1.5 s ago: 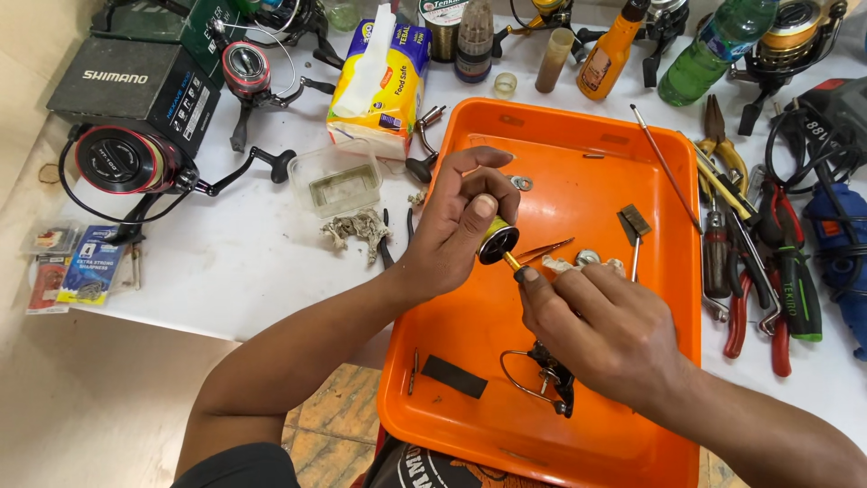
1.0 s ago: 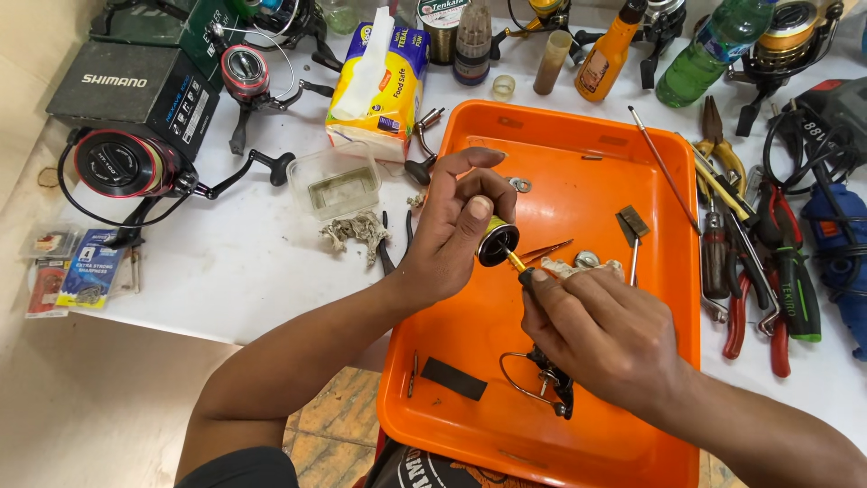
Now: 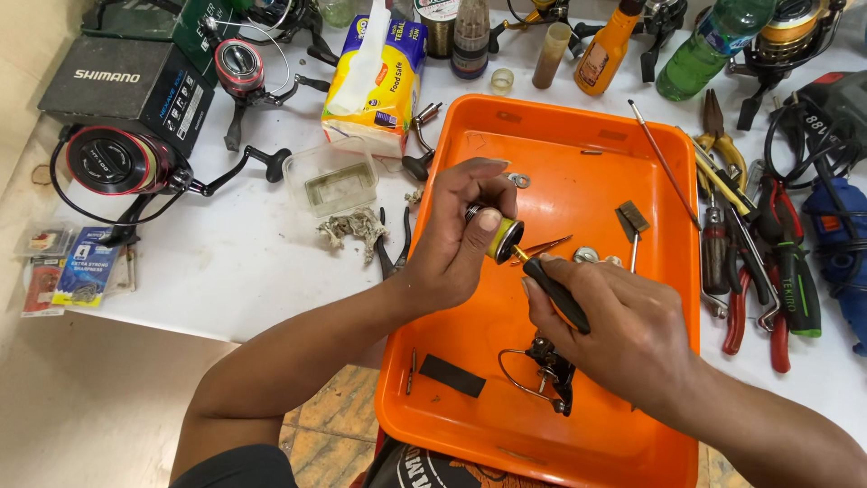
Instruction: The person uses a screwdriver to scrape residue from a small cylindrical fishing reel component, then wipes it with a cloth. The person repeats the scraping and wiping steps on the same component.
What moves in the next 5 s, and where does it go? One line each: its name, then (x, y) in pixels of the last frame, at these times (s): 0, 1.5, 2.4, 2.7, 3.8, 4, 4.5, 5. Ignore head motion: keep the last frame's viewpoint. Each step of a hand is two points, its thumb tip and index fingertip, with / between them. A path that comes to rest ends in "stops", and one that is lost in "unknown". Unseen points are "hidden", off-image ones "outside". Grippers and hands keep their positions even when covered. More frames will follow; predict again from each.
black reel spool with yellow line: (497, 236) (493, 235) (480, 253) (487, 256) (494, 227) stops
small black-handled screwdriver with gold shaft: (546, 285) (552, 279) (591, 261) (587, 260) (574, 261) stops
left hand: (491, 215)/(501, 173) (474, 202)/(484, 147) (495, 208)/(515, 204) (511, 217)/(506, 229) (477, 188)/(491, 162) stops
right hand: (530, 280)/(550, 268) (533, 285)/(550, 263) (575, 270)/(593, 244) (569, 268)/(588, 243) (560, 263)/(576, 245) (564, 259)/(577, 243) stops

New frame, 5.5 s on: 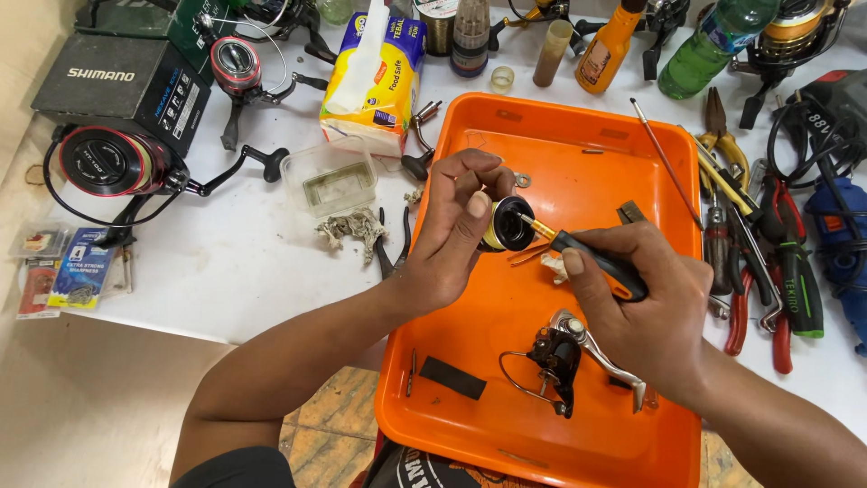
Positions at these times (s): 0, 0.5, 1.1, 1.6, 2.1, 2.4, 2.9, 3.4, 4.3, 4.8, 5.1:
black reel spool with yellow line: (507, 224) (510, 219) (511, 224) (512, 227) (513, 232) (505, 227) (510, 236) (513, 245) (519, 255) stops
small black-handled screwdriver with gold shaft: (583, 253) (579, 248) (582, 248) (584, 246) (583, 246) (594, 254) (582, 282) (564, 285) (562, 295) stops
left hand: (480, 203)/(496, 167) (484, 208)/(493, 175) (485, 214)/(495, 179) (484, 220)/(493, 179) (486, 219)/(496, 176) (475, 208)/(484, 160) (478, 215)/(497, 175) (496, 222)/(515, 197) (504, 231)/(522, 200) (503, 226)/(523, 195) (501, 220)/(517, 186)
right hand: (573, 251)/(585, 241) (574, 243)/(579, 243) (581, 242)/(582, 255) (590, 235)/(587, 258) (589, 234)/(590, 257) (601, 249)/(597, 254) (560, 279)/(577, 265) (547, 291)/(561, 278) (563, 297)/(553, 292) stops

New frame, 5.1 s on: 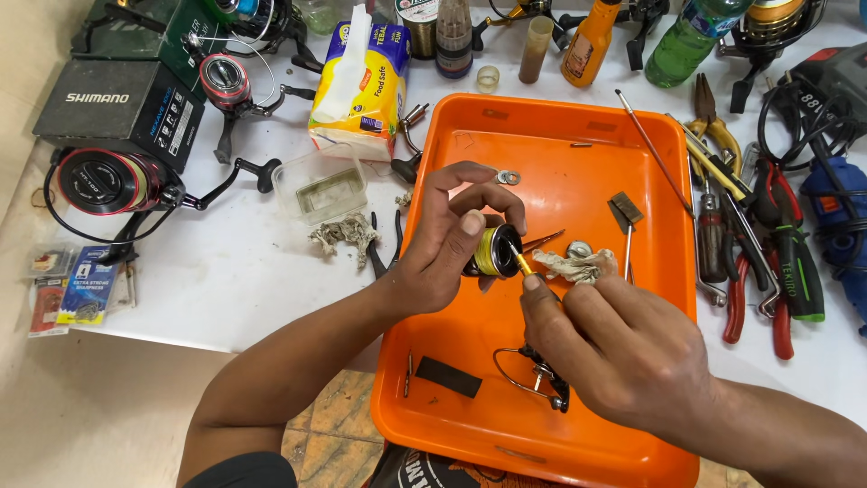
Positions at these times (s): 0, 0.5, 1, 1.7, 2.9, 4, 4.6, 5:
black reel spool with yellow line: (493, 252) (494, 253) (490, 252) (502, 251) (497, 257) (498, 260) (482, 249) (466, 236)
left hand: (476, 218)/(492, 184) (477, 216)/(496, 181) (481, 208)/(501, 178) (492, 231)/(507, 186) (486, 220)/(504, 181) (494, 217)/(514, 183) (472, 182)/(505, 171) (454, 166)/(495, 161)
right hand: (540, 293)/(537, 289) (536, 299)/(540, 294) (539, 288)/(537, 290) (531, 300)/(545, 275) (525, 301)/(533, 277) (523, 293)/(534, 281) (519, 301)/(519, 286) (521, 319)/(534, 296)

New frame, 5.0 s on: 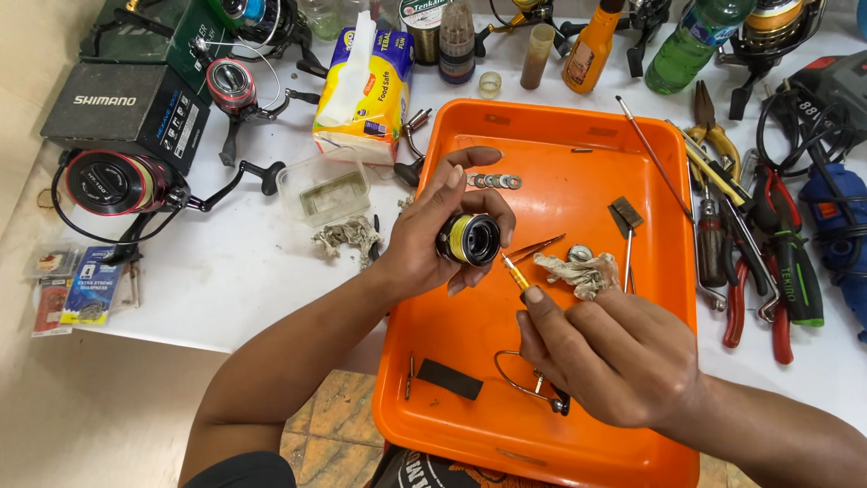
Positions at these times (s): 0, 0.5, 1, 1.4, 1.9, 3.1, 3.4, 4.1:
black reel spool with yellow line: (469, 239) (478, 251) (479, 254) (474, 247) (481, 280) (483, 271) stops
small black-handled screwdriver with gold shaft: (538, 300) (529, 296) (527, 292) (522, 301) (593, 241) (594, 235) (641, 181) (613, 268)
left hand: (457, 170)/(497, 165) (470, 179)/(514, 183) (483, 188)/(520, 190) (475, 178)/(517, 186) (498, 226)/(513, 223) (492, 209)/(489, 224) (497, 213)/(494, 213) (512, 218)/(531, 220)
right hand: (523, 321)/(535, 298) (516, 310)/(523, 287) (517, 309)/(516, 284) (515, 318)/(517, 303) (575, 239)/(572, 225) (575, 235)/(575, 217) (628, 203)/(622, 149) (611, 281)/(611, 266)

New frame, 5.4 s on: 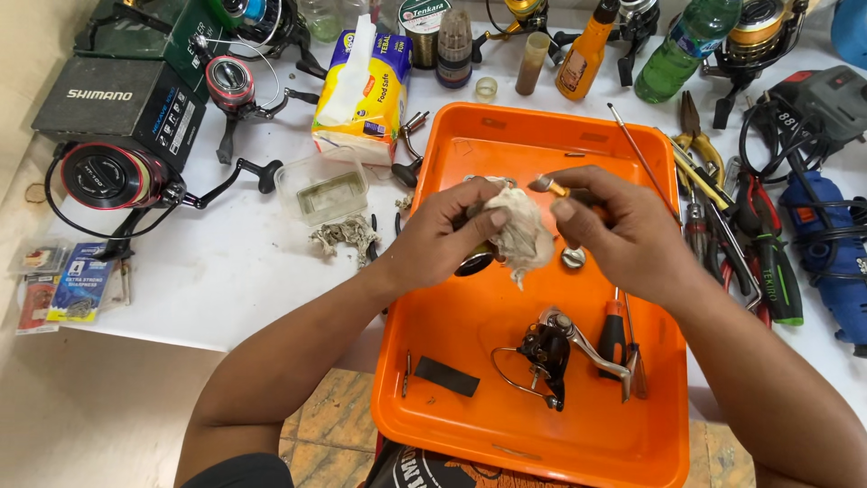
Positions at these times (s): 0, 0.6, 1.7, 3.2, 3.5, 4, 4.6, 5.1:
black reel spool with yellow line: (473, 259) (475, 250) (466, 238) (477, 247) (463, 214) (476, 212) (484, 219) (496, 224)
small black-handled screwdriver with gold shaft: (580, 201) (572, 215) (569, 228) (562, 223) (555, 243) (561, 241) (561, 242) (561, 248)
stained white wiping cloth: (519, 230) (519, 239) (514, 221) (510, 216) (511, 213) (522, 220) (524, 226) (556, 214)
left hand: (509, 216)/(517, 220) (512, 231)/(515, 214) (500, 216)/(510, 208) (494, 191)/(506, 190) (459, 188)/(463, 152) (465, 190)/(472, 151) (483, 220)/(479, 167) (507, 243)/(500, 198)
right hand: (560, 203)/(542, 188) (532, 240)/(539, 226) (545, 227)/(528, 200) (536, 227)/(533, 199) (529, 240)/(526, 220) (535, 244)/(534, 227) (540, 242)/(541, 227) (541, 242)/(550, 226)

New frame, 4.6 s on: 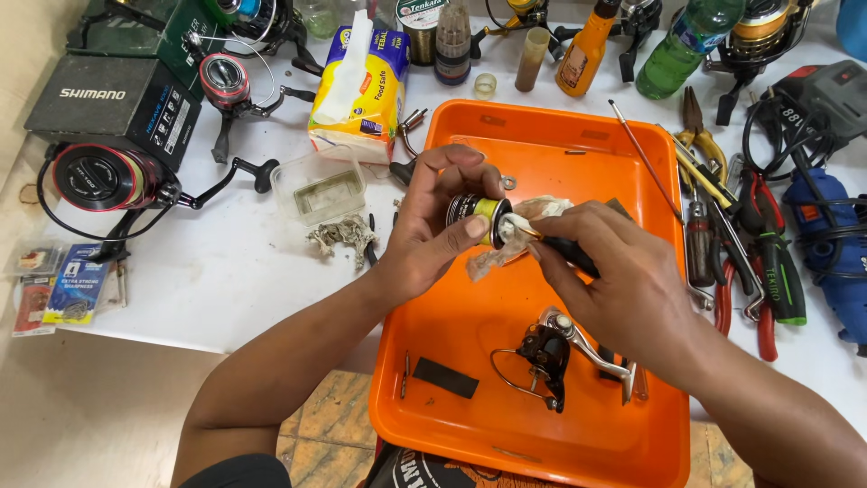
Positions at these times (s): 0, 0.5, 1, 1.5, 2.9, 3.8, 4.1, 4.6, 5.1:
black reel spool with yellow line: (481, 221) (493, 226) (495, 227) (494, 222) (480, 224) (468, 237) stops
small black-handled screwdriver with gold shaft: (559, 244) (559, 251) (560, 252) (557, 247) (610, 227) (598, 230) (575, 235) (578, 225) (571, 235)
stained white wiping cloth: (522, 229) (551, 218) (549, 222) (550, 219) (541, 227) (511, 248) (512, 248) (510, 251) (527, 253)
left hand: (479, 222)/(475, 168) (504, 246)/(497, 199) (514, 252)/(506, 210) (508, 245)/(506, 204) (454, 201)/(487, 173) (513, 233)/(497, 243) (515, 237)/(508, 234) (506, 231)/(504, 225) (515, 233)/(519, 231)
right hand: (538, 244)/(539, 229) (539, 244)/(548, 228) (538, 243)/(545, 226) (540, 239)/(544, 226) (576, 222)/(582, 210) (581, 229)/(552, 203) (554, 239)/(524, 214) (559, 230)/(529, 212) (535, 243)/(518, 204)

